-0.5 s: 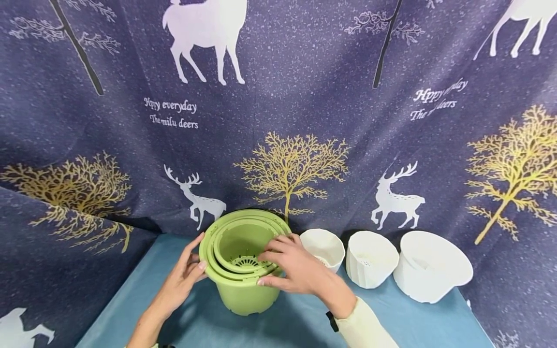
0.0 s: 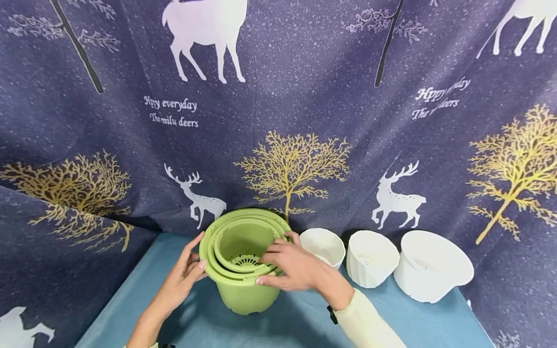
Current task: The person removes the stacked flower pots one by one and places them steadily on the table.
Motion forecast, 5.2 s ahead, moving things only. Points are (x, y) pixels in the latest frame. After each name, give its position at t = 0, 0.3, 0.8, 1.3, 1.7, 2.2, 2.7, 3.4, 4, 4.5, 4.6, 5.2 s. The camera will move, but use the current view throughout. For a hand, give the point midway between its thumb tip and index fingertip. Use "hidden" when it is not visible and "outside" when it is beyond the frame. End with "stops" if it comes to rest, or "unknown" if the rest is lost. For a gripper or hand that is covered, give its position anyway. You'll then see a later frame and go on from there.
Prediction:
right hand: (256, 274) (257, 275) (260, 275) (261, 275) (260, 274) (263, 277) (263, 277) (262, 275) (263, 268) (262, 263) stops

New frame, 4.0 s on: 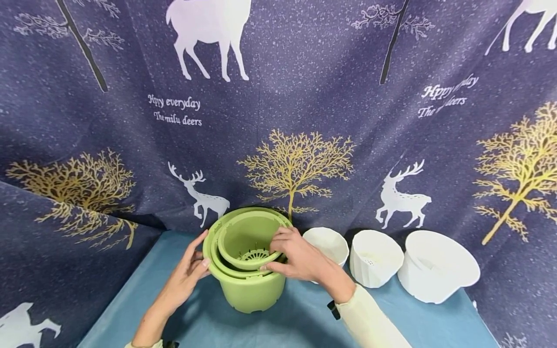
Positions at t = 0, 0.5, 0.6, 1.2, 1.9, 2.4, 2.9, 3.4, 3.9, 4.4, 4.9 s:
small green plastic flower pot: (252, 243) (253, 240) (252, 240) (251, 236) (252, 234) (254, 228) (257, 222) (263, 216) (275, 216) (287, 222) (297, 233)
right hand: (266, 267) (266, 262) (265, 262) (266, 258) (266, 254) (270, 249) (274, 244) (279, 239) (292, 241) (304, 250) (316, 267)

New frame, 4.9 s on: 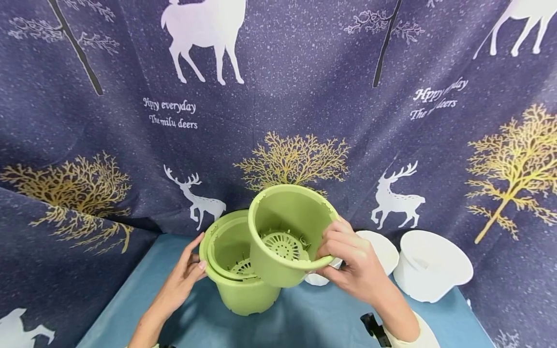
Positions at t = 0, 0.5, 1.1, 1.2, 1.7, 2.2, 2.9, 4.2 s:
small green plastic flower pot: (292, 234) (303, 247) (320, 263) (323, 267) (329, 277) (328, 290) (329, 302) (324, 311)
right hand: (311, 267) (324, 284) (342, 305) (344, 309) (352, 319) (348, 331) (345, 339) outside

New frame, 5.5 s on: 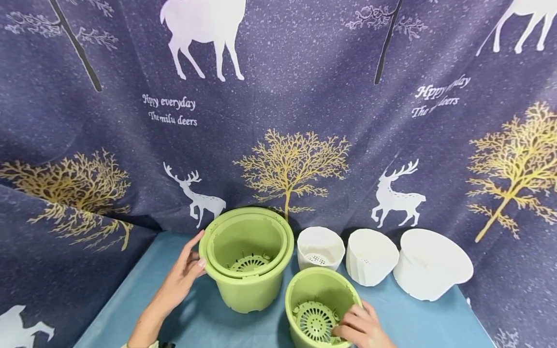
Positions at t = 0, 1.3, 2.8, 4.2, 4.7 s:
right hand: (331, 345) (325, 327) (304, 293) (279, 269) (274, 269)

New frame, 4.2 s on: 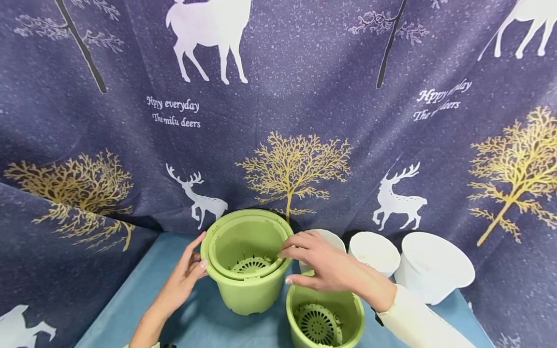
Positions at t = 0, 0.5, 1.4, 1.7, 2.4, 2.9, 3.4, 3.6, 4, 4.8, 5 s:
right hand: (281, 271) (275, 271) (269, 276) (268, 277) (269, 276) (274, 278) stops

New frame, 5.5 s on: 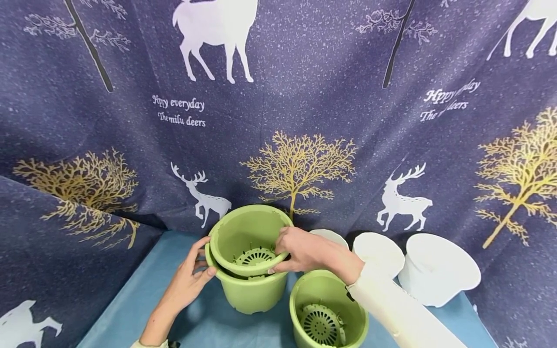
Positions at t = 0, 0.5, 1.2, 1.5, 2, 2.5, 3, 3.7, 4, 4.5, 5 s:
medium green plastic flower pot with label: (252, 241) (251, 238) (253, 234) (254, 232) (257, 228) (259, 223) (267, 219) (295, 221) (319, 225) (346, 235) (377, 246)
right hand: (280, 268) (279, 265) (281, 256) (279, 255) (282, 249) (287, 244) (296, 242) (328, 252) (352, 262) (377, 271) (413, 290)

